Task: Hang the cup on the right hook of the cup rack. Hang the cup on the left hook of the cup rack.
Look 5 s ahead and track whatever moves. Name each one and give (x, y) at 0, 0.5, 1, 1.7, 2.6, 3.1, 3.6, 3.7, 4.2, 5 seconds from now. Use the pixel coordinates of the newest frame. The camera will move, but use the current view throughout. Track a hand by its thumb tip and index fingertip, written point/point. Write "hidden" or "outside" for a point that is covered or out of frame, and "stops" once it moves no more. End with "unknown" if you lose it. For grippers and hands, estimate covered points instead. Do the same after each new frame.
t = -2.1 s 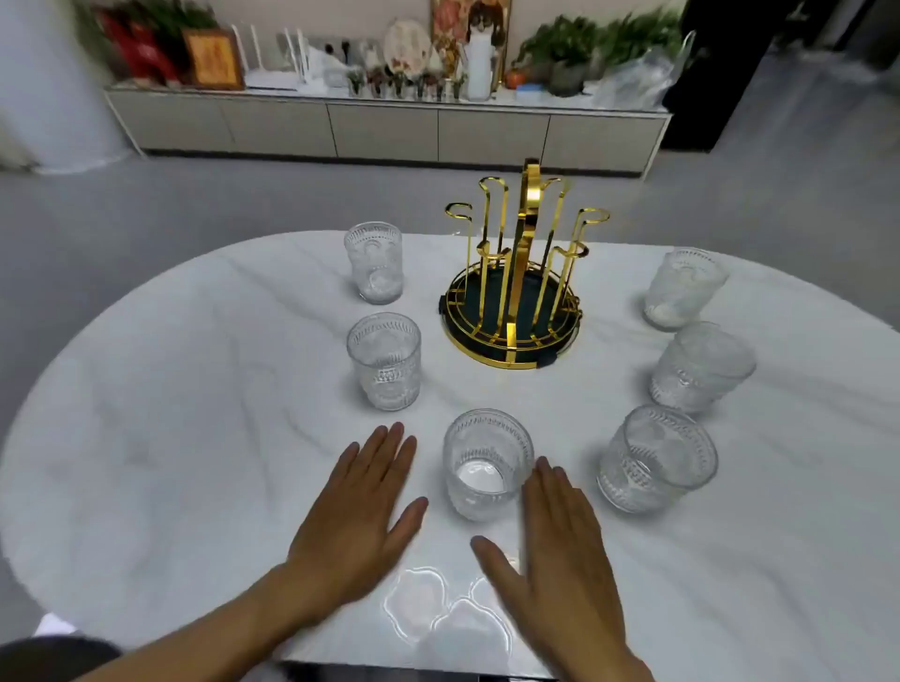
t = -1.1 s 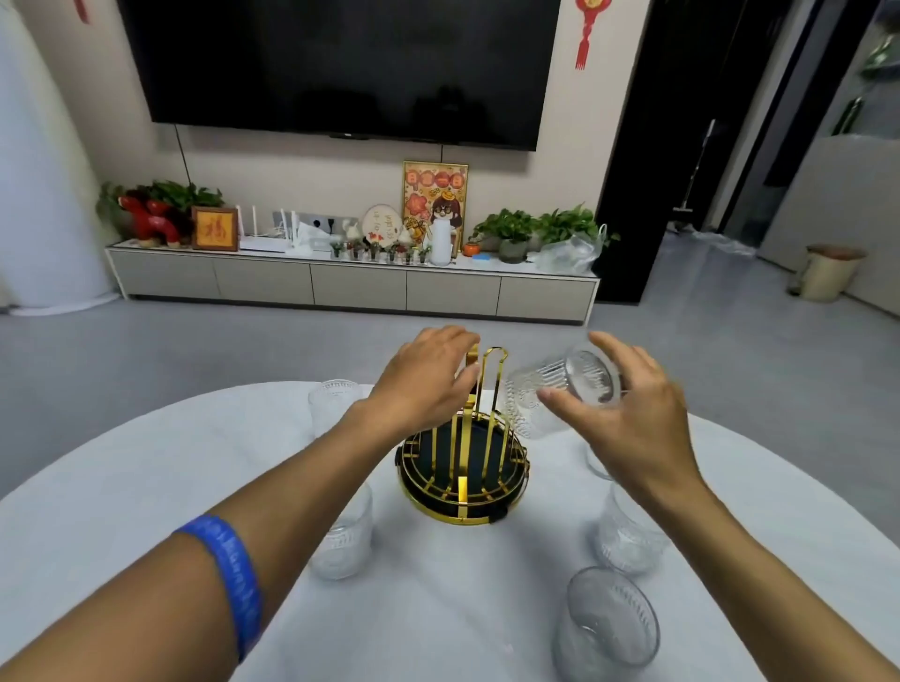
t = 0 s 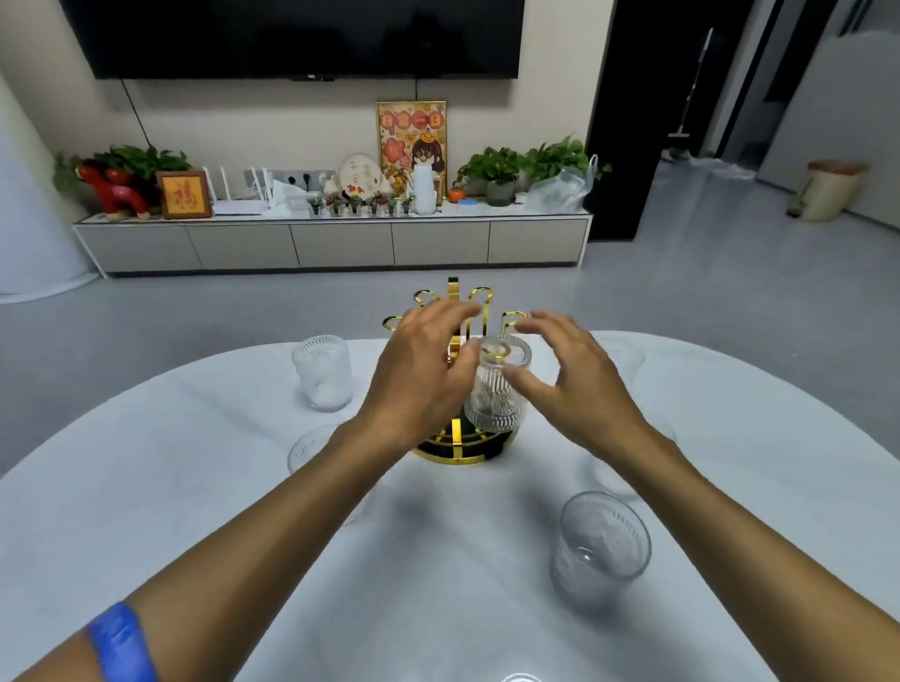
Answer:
clear ribbed glass cup: (599, 550) (603, 534) (594, 318) (526, 331) (519, 340) stops
clear ribbed glass cup: (323, 471) (323, 471) (323, 471) (323, 471) (323, 471) (333, 400) (415, 362) (421, 381) (427, 396) (423, 385)
clear ribbed glass cup: (626, 467) (626, 467) (626, 467) (626, 467) (626, 467) (626, 467) (626, 467) (626, 467) (626, 467) (589, 451)
left hand: (492, 356)/(493, 322) (652, 593)/(620, 480) (532, 319)/(522, 268) (465, 297)/(466, 267) (245, 438)/(253, 431) (308, 363)/(322, 360) (446, 372)/(426, 313) (451, 390)/(435, 332) (455, 406)/(439, 344) (548, 490)/(529, 363)
right hand: (521, 373)/(529, 340) (668, 518)/(677, 507) (618, 277)/(611, 280) (518, 345)/(515, 297) (300, 500)/(329, 423) (324, 396)/(355, 330) (455, 303)/(447, 294) (453, 304)/(445, 293) (468, 322)/(463, 289) (572, 463)/(598, 377)

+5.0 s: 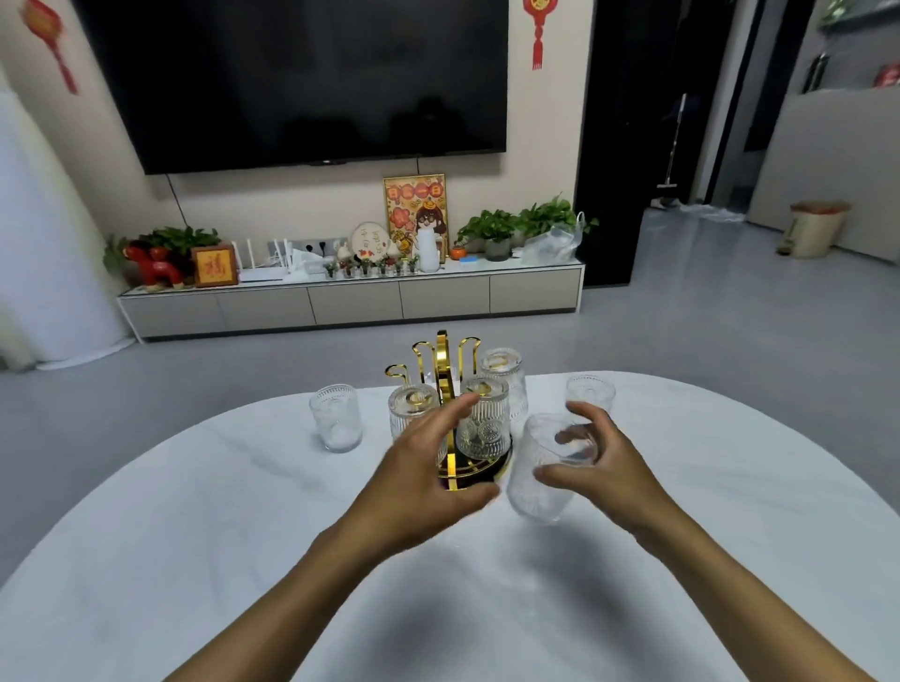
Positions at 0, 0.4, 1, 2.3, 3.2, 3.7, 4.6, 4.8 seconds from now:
clear ribbed glass cup: (550, 465) (494, 407) (516, 294) (470, 354) stops
clear ribbed glass cup: (589, 401) (589, 401) (589, 401) (589, 401) (589, 401) (586, 407) (369, 343) (346, 335)
left hand: (507, 491)/(490, 393) (525, 447)/(480, 355) (451, 333)/(449, 317) (450, 339)/(451, 328) (448, 336)/(444, 315) (454, 328)/(456, 313) (348, 339)/(336, 326) (351, 328)/(322, 302)
right hand: (532, 474)/(555, 405) (517, 378)/(479, 402) (509, 265)/(532, 272) (453, 342)/(459, 341) (525, 371)/(531, 352) (595, 414)/(593, 414) (423, 341)/(419, 336) (431, 330)/(433, 310)

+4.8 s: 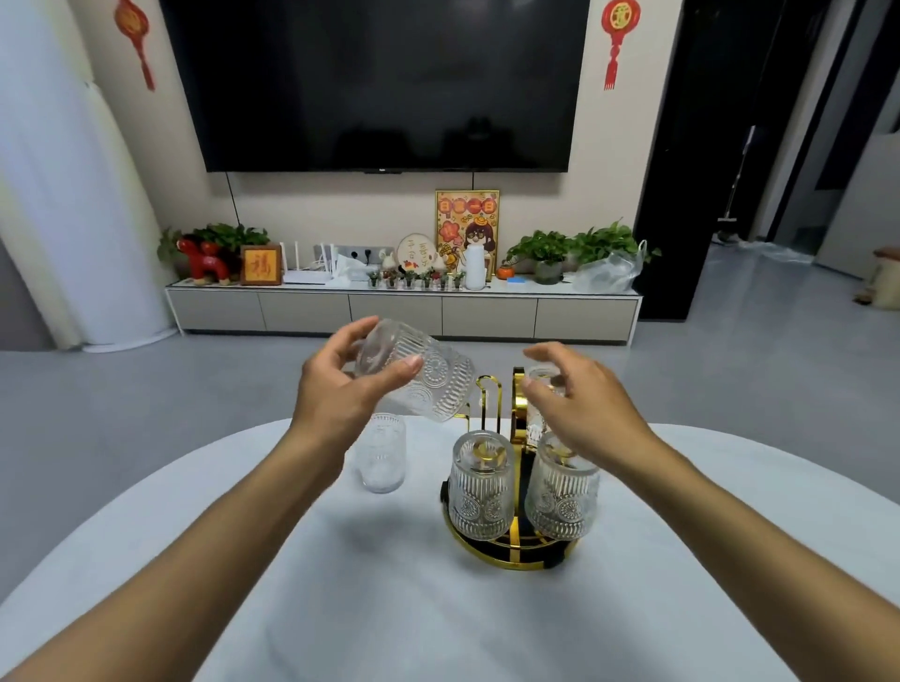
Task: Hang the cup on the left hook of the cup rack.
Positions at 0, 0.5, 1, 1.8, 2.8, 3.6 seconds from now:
clear ribbed glass cup: (416, 370) (443, 401) (450, 428) (448, 435) stops
clear ribbed glass cup: (380, 453) (380, 453) (380, 453) (380, 453) (329, 434) (405, 347)
left hand: (425, 363)/(388, 324) (463, 405)/(450, 360) (467, 437)/(462, 395) (383, 508)/(343, 473) (336, 443)/(296, 423) (403, 336)/(369, 324)
right hand: (518, 372)/(519, 345) (504, 391)/(512, 380) (504, 391)/(510, 372) (409, 651)/(420, 571) outside/(393, 655) (520, 401)/(507, 372)

